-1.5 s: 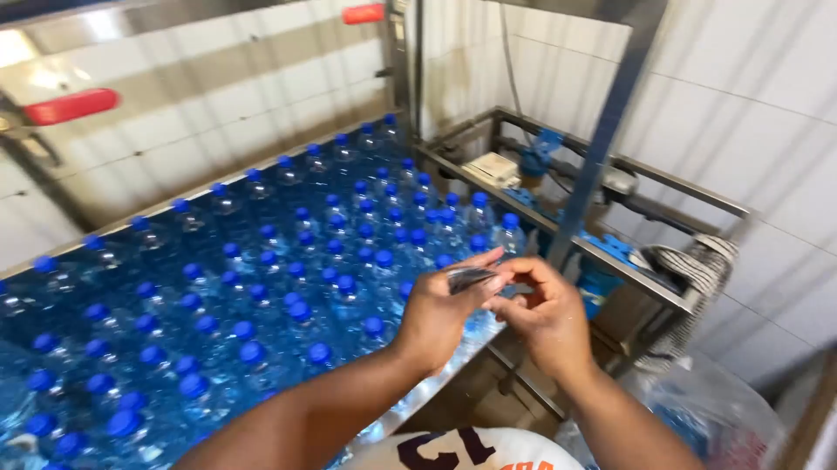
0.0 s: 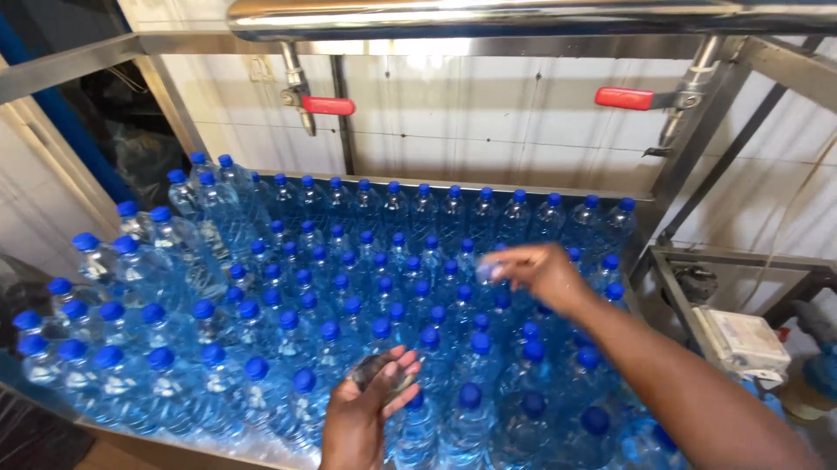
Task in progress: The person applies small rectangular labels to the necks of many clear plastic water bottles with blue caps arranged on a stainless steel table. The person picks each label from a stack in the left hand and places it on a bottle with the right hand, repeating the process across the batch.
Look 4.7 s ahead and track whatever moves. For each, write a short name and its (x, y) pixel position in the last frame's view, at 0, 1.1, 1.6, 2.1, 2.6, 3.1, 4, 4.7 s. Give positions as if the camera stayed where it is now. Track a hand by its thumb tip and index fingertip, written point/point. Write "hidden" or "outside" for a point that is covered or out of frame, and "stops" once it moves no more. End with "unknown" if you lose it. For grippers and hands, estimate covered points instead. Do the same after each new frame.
stack of clear plastic labels: (375, 372) (393, 374) (412, 362) (417, 365) (430, 362) (426, 372) (426, 366) (432, 371)
small clear plastic label: hidden hidden hidden (437, 348) (603, 193) hidden hidden hidden
small clear plastic label: hidden hidden hidden hidden hidden hidden (449, 350) (470, 355)
left hand: (392, 361)/(399, 351) (396, 369)/(401, 356) (427, 354)/(426, 346) (431, 354)/(429, 347) (439, 348)/(434, 344) (437, 362)/(432, 355) (442, 355)/(440, 349) (454, 364)/(450, 360)
right hand: (494, 272)/(484, 259) (636, 216)/(620, 193) (449, 351)/(438, 317) (444, 342)/(444, 338) (607, 193)/(603, 188) (605, 198)/(595, 193) (460, 370)/(451, 346) (487, 345)/(456, 350)

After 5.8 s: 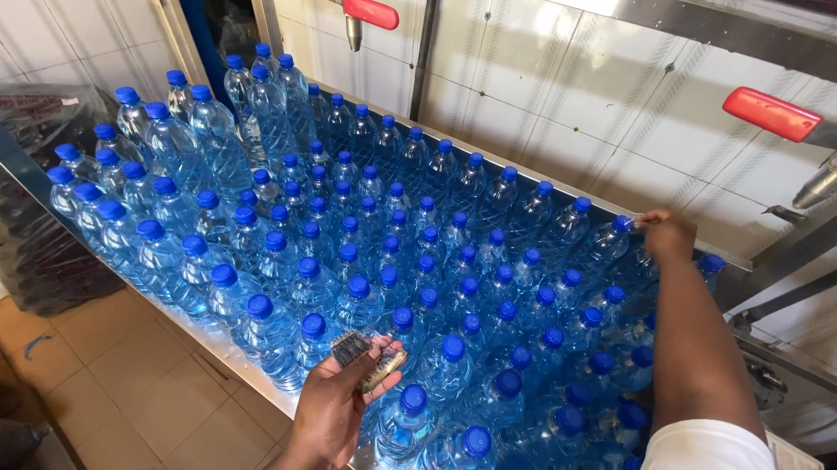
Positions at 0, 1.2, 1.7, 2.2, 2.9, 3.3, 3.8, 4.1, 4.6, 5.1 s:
stack of clear plastic labels: (366, 359) (356, 345) (355, 341) (362, 354) (354, 357) (340, 342) (265, 312) (234, 294) (278, 284) (270, 287)
small clear plastic label: hidden (387, 339) (422, 299) (586, 202) hidden hidden hidden hidden hidden hidden
small clear plastic label: hidden hidden hidden hidden hidden hidden (291, 303) (240, 294) (564, 194) (563, 189)
left hand: (374, 349)/(386, 340) (383, 346)/(389, 332) (383, 340)/(386, 330) (369, 337)/(383, 339) (355, 348)/(371, 337) (345, 330)/(356, 318) (278, 307)/(298, 301) (253, 292)/(268, 286) (282, 274)/(303, 277) (267, 282)/(292, 277)
right hand: (641, 225)/(638, 221) (389, 339)/(392, 337) (445, 302)/(424, 296) (591, 201)/(582, 200) (569, 207)/(609, 174) (490, 211)/(495, 201) (296, 303)/(301, 299) (258, 292)/(243, 286) (562, 193)/(561, 191) (563, 187)/(558, 188)

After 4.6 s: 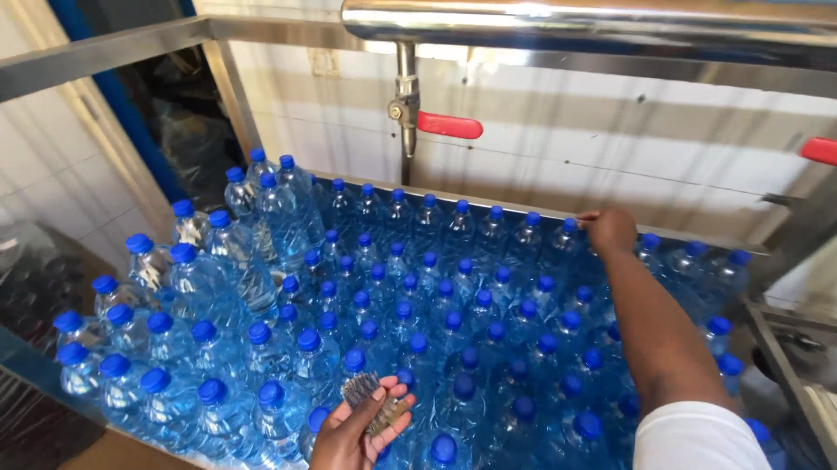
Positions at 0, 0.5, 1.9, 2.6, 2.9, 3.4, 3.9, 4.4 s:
stack of clear plastic labels: (374, 401) (363, 406) (335, 398) (315, 407) (326, 412) (322, 423) (317, 426) (261, 400)
small clear plastic label: hidden hidden (361, 383) (350, 400) (499, 216) (528, 210) hidden hidden
left hand: (379, 389)/(393, 383) (362, 402)/(378, 386) (356, 390)/(359, 377) (339, 396)/(339, 387) (342, 399)/(341, 397) (339, 411)/(338, 410) (322, 410)/(323, 399) (281, 387)/(288, 375)
right hand: (578, 220)/(576, 218) (574, 213)/(569, 215) (363, 370)/(359, 381) (369, 390)/(342, 383) (509, 211)/(495, 210) (529, 204)/(534, 202) (489, 224)/(499, 191) (288, 383)/(296, 378)

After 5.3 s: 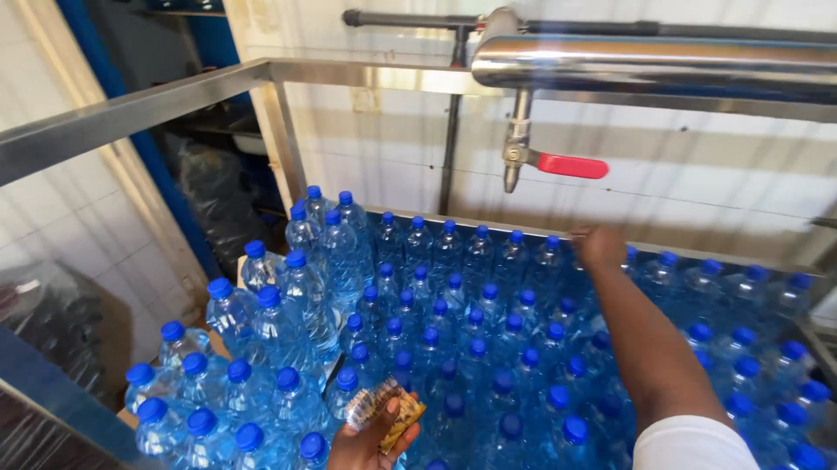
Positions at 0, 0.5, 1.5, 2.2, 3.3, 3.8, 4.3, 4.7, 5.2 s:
stack of clear plastic labels: (383, 411) (371, 419) (346, 411) (344, 429) (324, 425) (254, 433) (288, 408) stops
small clear plastic label: hidden hidden (373, 392) (525, 233) hidden hidden hidden hidden hidden
small clear plastic label: hidden hidden hidden hidden hidden (278, 420) (472, 247) (491, 227) (487, 231)
left hand: (390, 398)/(396, 397) (382, 406)/(383, 408) (366, 398)/(370, 392) (360, 407)/(359, 408) (338, 405)/(343, 400) (277, 426)/(289, 421) (307, 394)/(320, 394) (295, 396)/(316, 399) (296, 404)/(316, 399)
right hand: (575, 237)/(571, 234) (563, 233)/(562, 227) (372, 380)/(370, 378) (527, 229)/(523, 226) (365, 415)/(351, 374) (282, 411)/(275, 415) (471, 243)/(467, 243) (494, 225)/(488, 225) (499, 230)/(493, 212)

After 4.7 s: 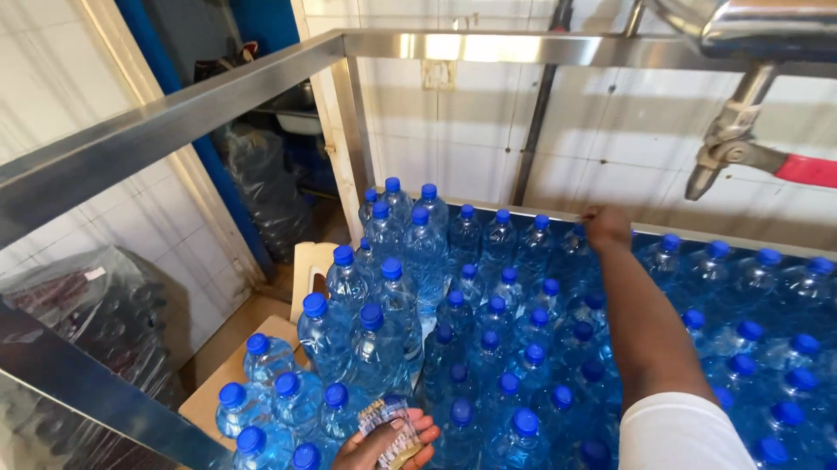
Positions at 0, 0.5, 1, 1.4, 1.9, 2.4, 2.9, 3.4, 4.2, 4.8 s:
stack of clear plastic labels: (391, 431) (389, 435) (387, 434) (379, 444) (383, 446) (375, 445) (375, 444) (370, 444) (324, 438) (294, 456)
small clear plastic label: (583, 219) (579, 223) (566, 225) (568, 221) (589, 221) (586, 218) (586, 222) hidden hidden hidden
small clear plastic label: hidden hidden hidden hidden hidden hidden hidden hidden (343, 431) (322, 450)
left hand: (398, 418)/(417, 418) (402, 428)/(420, 420) (402, 427)/(418, 422) (395, 434)/(409, 428) (400, 437)/(414, 427) (392, 434)/(409, 425) (394, 431)/(408, 422) (387, 431)/(400, 421) (343, 426)/(354, 415) (305, 451)/(333, 434)
right hand: (588, 217)/(579, 217) (596, 223)/(587, 202) (563, 231)/(568, 212) (571, 215)/(569, 222) (583, 218)/(598, 220) (586, 214)/(582, 215) (584, 221)/(588, 224) (579, 234)/(571, 210) (326, 451)/(354, 430) (320, 449)/(317, 450)

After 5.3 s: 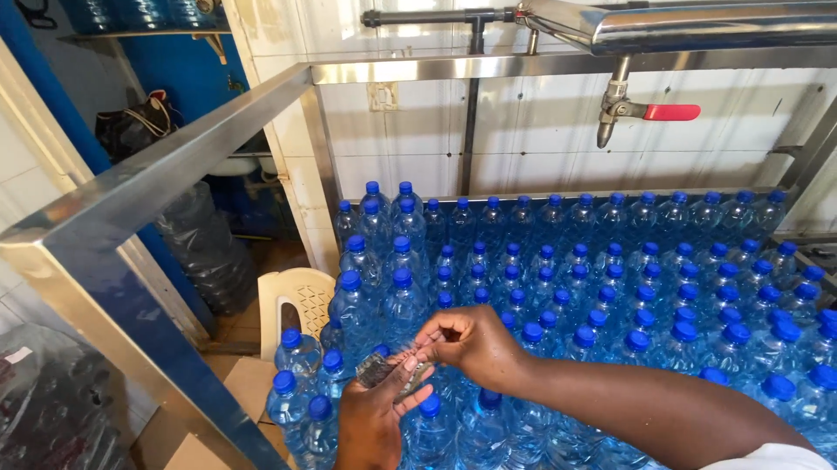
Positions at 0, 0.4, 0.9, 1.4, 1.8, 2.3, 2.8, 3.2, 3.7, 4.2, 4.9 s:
stack of clear plastic labels: (388, 371) (404, 355) (417, 347) (432, 363) (432, 368) (420, 350) (417, 348) (413, 346) (424, 365) (427, 366) (420, 346)
small clear plastic label: (415, 356) (434, 344) (460, 280) (492, 200) hidden hidden hidden hidden hidden hidden hidden
small clear plastic label: hidden hidden hidden hidden hidden hidden (443, 324) (448, 332) (471, 200) (464, 195) hidden
left hand: (406, 358)/(417, 348) (423, 339)/(428, 338) (442, 334)/(438, 332) (454, 351)/(450, 357) (450, 352)/(438, 359) (445, 332)/(442, 338) (442, 331)/(440, 326) (444, 328)/(444, 328) (449, 353)/(446, 357) (454, 349)/(447, 356) (426, 330)/(430, 325)
right hand: (417, 352)/(414, 348) (438, 328)/(431, 327) (474, 271)/(452, 273) (495, 197)/(489, 198) (494, 210)/(480, 198) (452, 323)/(434, 293) (446, 313)/(443, 318) (464, 332)/(446, 335) (474, 197)/(470, 197) (466, 186)/(462, 187) (435, 240)/(428, 245)

